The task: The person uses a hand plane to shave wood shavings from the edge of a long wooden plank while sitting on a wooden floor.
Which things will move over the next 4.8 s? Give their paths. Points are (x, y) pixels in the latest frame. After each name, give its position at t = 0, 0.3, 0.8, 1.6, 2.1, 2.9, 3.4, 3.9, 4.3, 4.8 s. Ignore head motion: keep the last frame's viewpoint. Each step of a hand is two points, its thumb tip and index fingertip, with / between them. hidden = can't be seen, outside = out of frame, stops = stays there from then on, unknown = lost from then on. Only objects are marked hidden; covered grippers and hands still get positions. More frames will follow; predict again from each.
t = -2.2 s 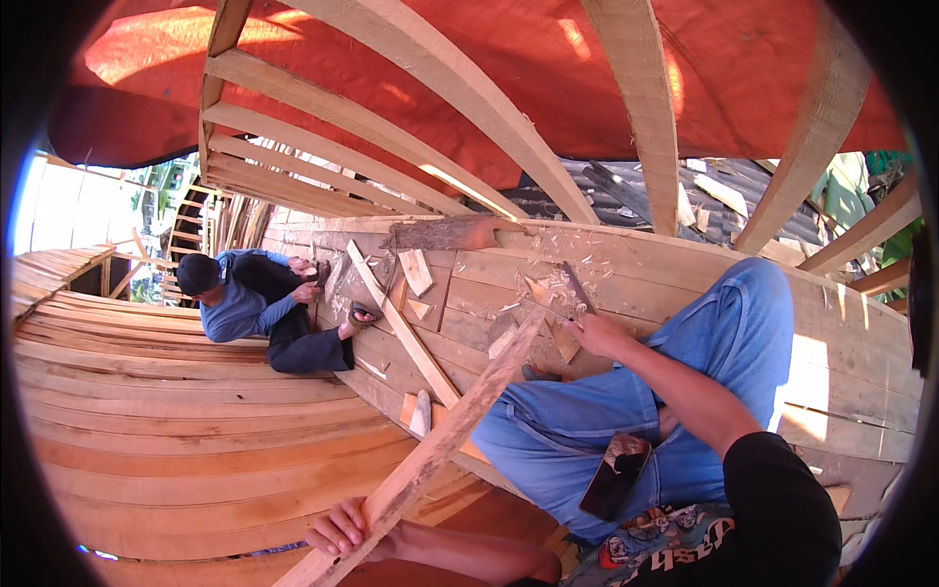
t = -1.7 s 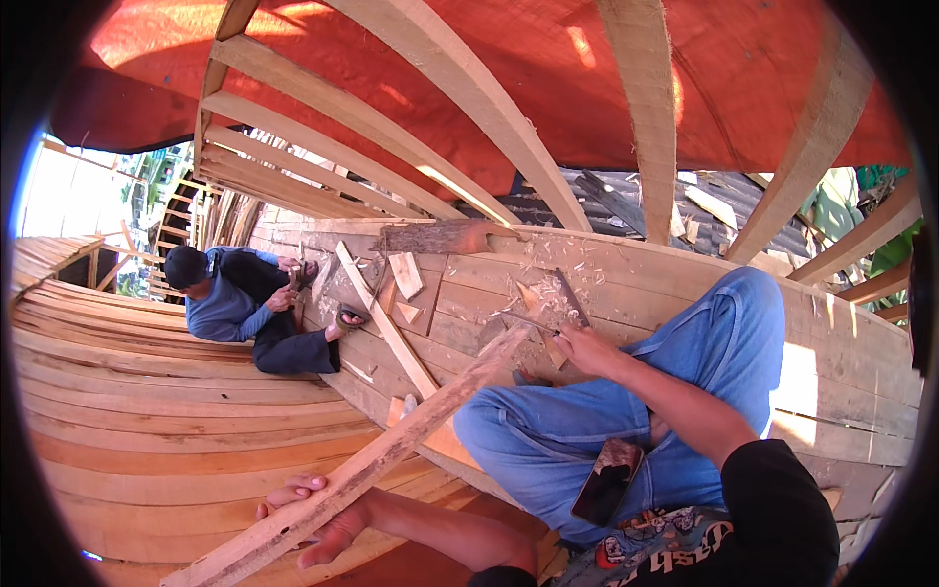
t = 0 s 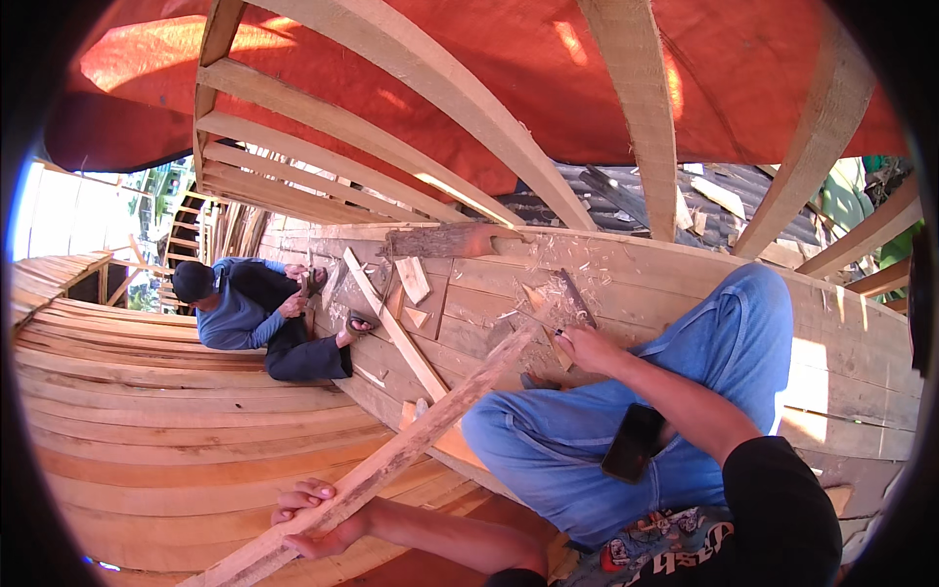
long tapered wooden plank: (387, 461) (395, 454) (393, 453) (435, 464) stops
thin-bladed knife: (546, 326) (559, 321) (530, 332) (526, 336) (529, 336) (523, 341) (524, 342) (524, 338) (543, 326) (525, 340)
left hand: (284, 540)/(286, 507) (283, 535)/(287, 506) (286, 528)/(277, 518) (347, 566)/(330, 543) (347, 567)/(336, 543) (343, 559)/(331, 542) (346, 564)/(330, 547) (344, 562)/(331, 541) stops
right hand: (564, 338)/(574, 338) (565, 334)/(578, 336) (550, 344)/(561, 344) (546, 344)/(558, 348) (546, 345)/(558, 349) (544, 345)/(557, 352) (542, 345)/(553, 350) (543, 346)/(556, 349) (546, 341)/(558, 345) (542, 349)/(554, 353)

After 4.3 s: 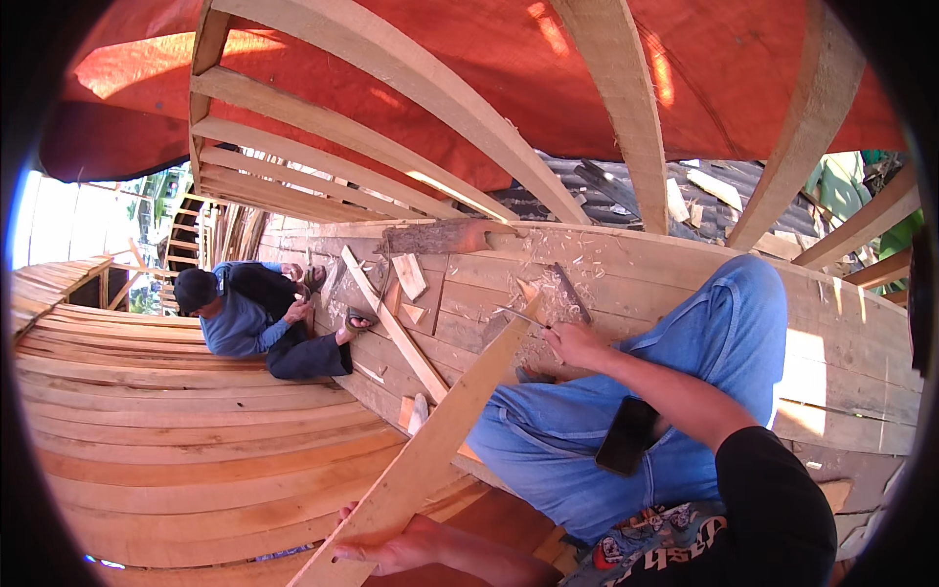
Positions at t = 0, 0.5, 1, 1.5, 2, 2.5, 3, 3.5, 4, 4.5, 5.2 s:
thin-bladed knife: (534, 323) (516, 337) (513, 341) (522, 335) (520, 336) (520, 333) (528, 328) (525, 327) (523, 328) (529, 324) (535, 322)
left hand: (334, 553)/(325, 535) (332, 554)/(324, 535) (329, 552)/(318, 537) (328, 551)/(316, 537) (325, 551)/(319, 532) (326, 549)/(322, 531) (328, 551)/(320, 534) (324, 549)/(320, 526) (319, 544)/(317, 521) (325, 551)/(324, 528) (319, 543)/(318, 517)
right hand: (538, 337)/(549, 341) (534, 346)/(546, 349) (536, 344)/(546, 348) (539, 338)/(552, 343) (539, 339)/(553, 345) (538, 342)/(551, 347) (544, 336)/(556, 340) (542, 339)/(554, 341) (541, 342)/(553, 335) (544, 341)/(555, 331) (551, 333)/(562, 326)

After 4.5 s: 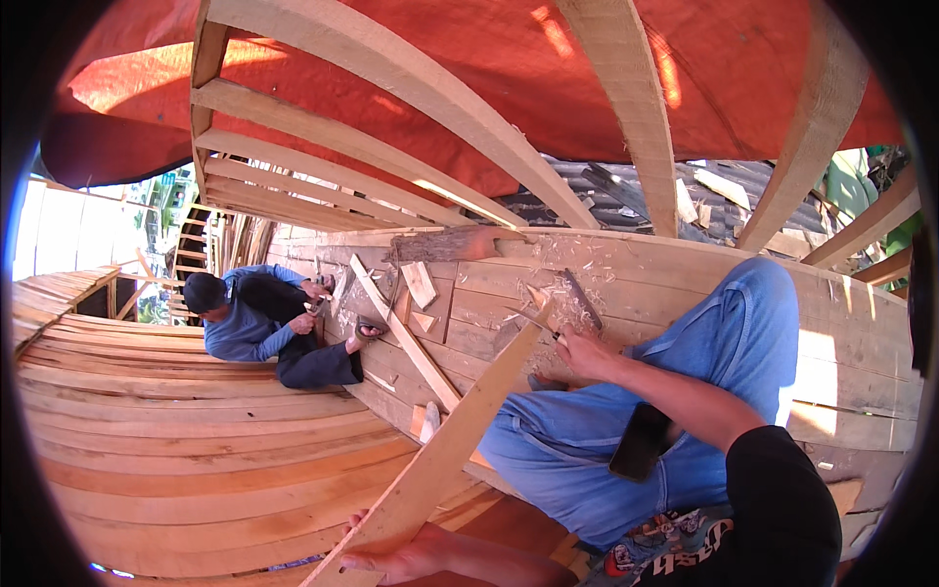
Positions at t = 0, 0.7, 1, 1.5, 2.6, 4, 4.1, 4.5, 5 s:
long tapered wooden plank: (437, 459) (438, 455) (437, 458) (432, 464) hidden (457, 462) (456, 463) (449, 466) (457, 465)
thin-bladed knife: (546, 327) (552, 325) (547, 327) (551, 327) (568, 314) (556, 327) (541, 336) (553, 336) (543, 338)
right hand: (562, 344)/(572, 334) (568, 336)/(579, 328) (564, 338)/(574, 334) (566, 338)/(579, 332) (575, 333)/(586, 330) (565, 342)/(579, 346) (559, 346)/(572, 348) (563, 356)/(576, 362) (557, 358)/(570, 362)

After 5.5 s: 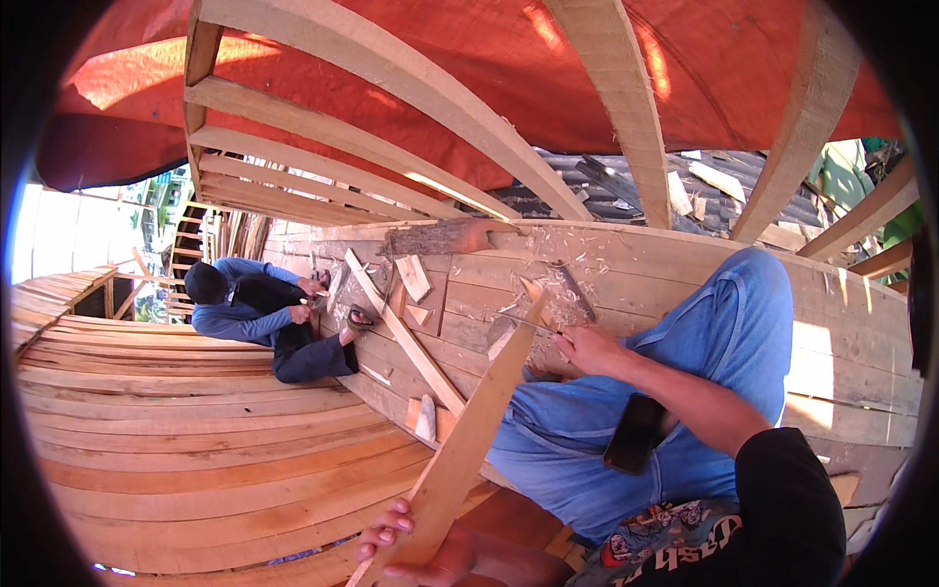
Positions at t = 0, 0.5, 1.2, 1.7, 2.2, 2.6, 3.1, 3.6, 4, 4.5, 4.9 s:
thin-bladed knife: (543, 329) (530, 335) (521, 349) (526, 339) (525, 341) (532, 329) (523, 348) (531, 340) (545, 321) (544, 320) (526, 334)

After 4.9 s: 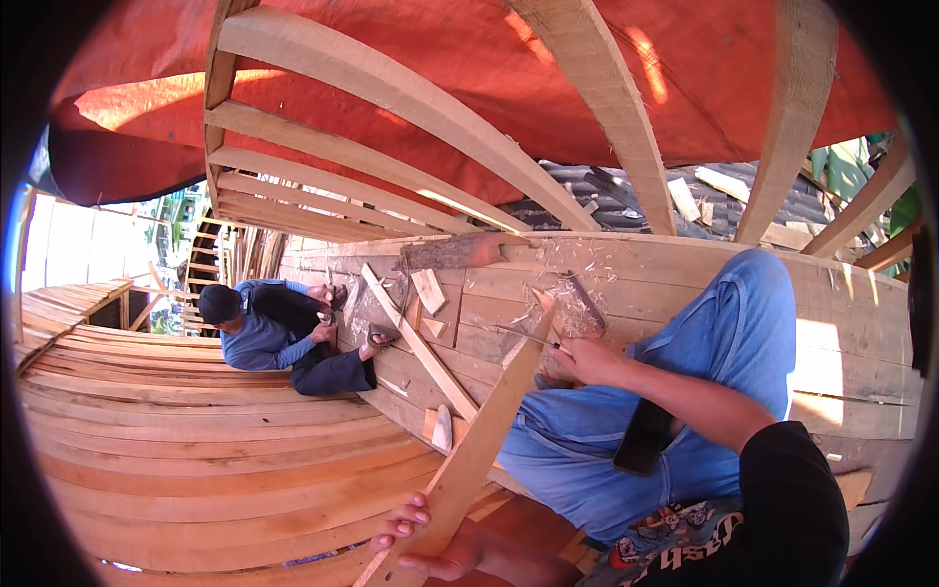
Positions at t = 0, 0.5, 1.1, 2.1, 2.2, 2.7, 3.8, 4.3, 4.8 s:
thin-bladed knife: (540, 340) (540, 340) (552, 329) (531, 374) (531, 376) (540, 368) (550, 353) (546, 348) (550, 339)
left hand: (398, 559)/(385, 537) (391, 558)/(378, 533) (397, 562)/(383, 538) outside/(386, 527) outside/(387, 527) (393, 580)/(387, 523) (399, 581)/(389, 525) (379, 564)/(383, 524) (380, 549)/(361, 532)
right hand: (558, 347)/(570, 348) (557, 349)/(572, 352) (566, 341)/(581, 348) (557, 383)/(573, 386) (560, 377)/(576, 381) (564, 369)/(579, 374) (567, 355)/(581, 361) (562, 358)/(579, 365) (559, 354)/(573, 363)

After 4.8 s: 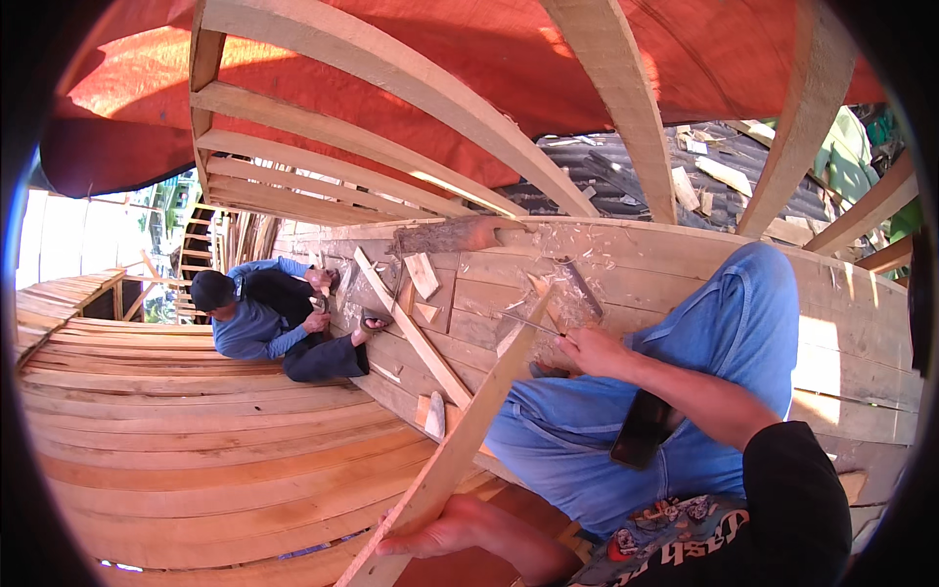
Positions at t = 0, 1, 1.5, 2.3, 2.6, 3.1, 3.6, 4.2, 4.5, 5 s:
thin-bladed knife: (546, 329) (541, 338) (519, 362) (525, 357) (524, 356) (533, 346) (544, 330) (534, 340) (525, 347) (534, 338)
left hand: (373, 549)/(354, 529) (386, 546)/(362, 533) (389, 546)/(365, 536) (390, 545)/(362, 534) (387, 541)/(360, 536) (384, 539)/(360, 532) (380, 534)/(358, 527) (377, 531)/(355, 525) (370, 526)/(350, 520) (363, 529)/(339, 527)
right hand: (555, 345)/(570, 354) (548, 354)/(561, 366) (545, 365)/(559, 375) (549, 361)/(562, 363) (548, 364)/(562, 369) (551, 359)/(566, 361) (555, 347)/(569, 351) stops

